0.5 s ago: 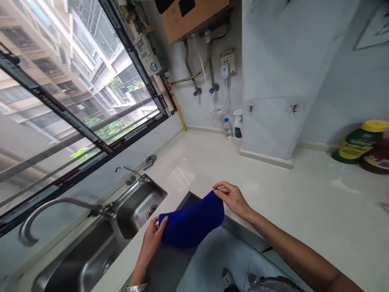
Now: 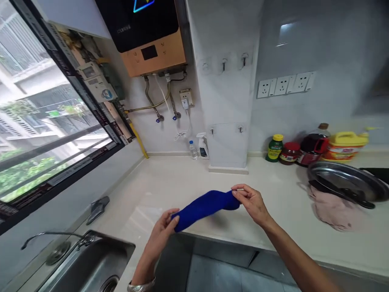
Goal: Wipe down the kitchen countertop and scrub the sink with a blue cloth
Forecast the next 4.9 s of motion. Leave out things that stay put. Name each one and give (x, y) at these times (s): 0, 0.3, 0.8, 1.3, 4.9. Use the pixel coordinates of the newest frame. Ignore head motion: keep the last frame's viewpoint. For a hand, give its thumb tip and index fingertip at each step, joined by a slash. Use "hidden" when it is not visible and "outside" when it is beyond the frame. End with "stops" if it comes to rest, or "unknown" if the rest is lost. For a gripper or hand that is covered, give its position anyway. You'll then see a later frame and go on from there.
blue cloth: (205, 207) (216, 219) (212, 221) (222, 204) (288, 168)
left hand: (179, 215)/(178, 210) (189, 207)/(186, 204) (198, 218)/(194, 216) (207, 198)/(207, 200) unknown
right hand: (231, 190)/(230, 190) (233, 201)/(234, 195) (219, 217)/(217, 205) (231, 192)/(228, 196) (281, 162)/(291, 161)

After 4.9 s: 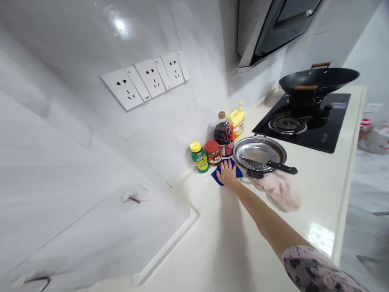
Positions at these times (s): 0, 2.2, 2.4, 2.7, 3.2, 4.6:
blue cloth: (226, 172) (198, 193) (195, 190) (197, 196) (225, 244) outside
right hand: (218, 172)/(222, 163) (190, 195)/(187, 189) (186, 192)/(182, 188) (189, 200)/(184, 195) (212, 251)/(206, 232) outside

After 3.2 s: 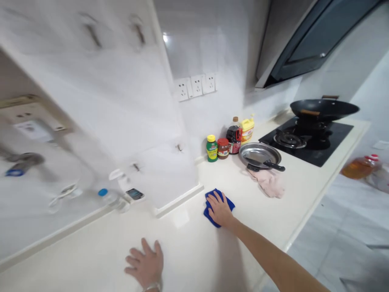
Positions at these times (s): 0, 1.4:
blue cloth: (218, 208) (139, 263)
left hand: (155, 244)/(142, 242) outside
right hand: (208, 209)/(206, 199) (122, 279)/(127, 255)

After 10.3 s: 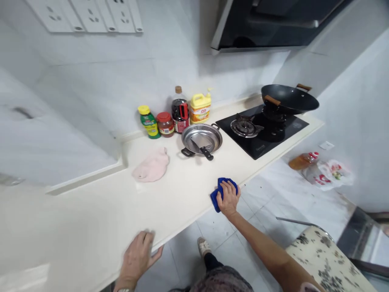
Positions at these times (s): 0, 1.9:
blue cloth: (224, 194) outside
right hand: (219, 192)/(219, 184) outside

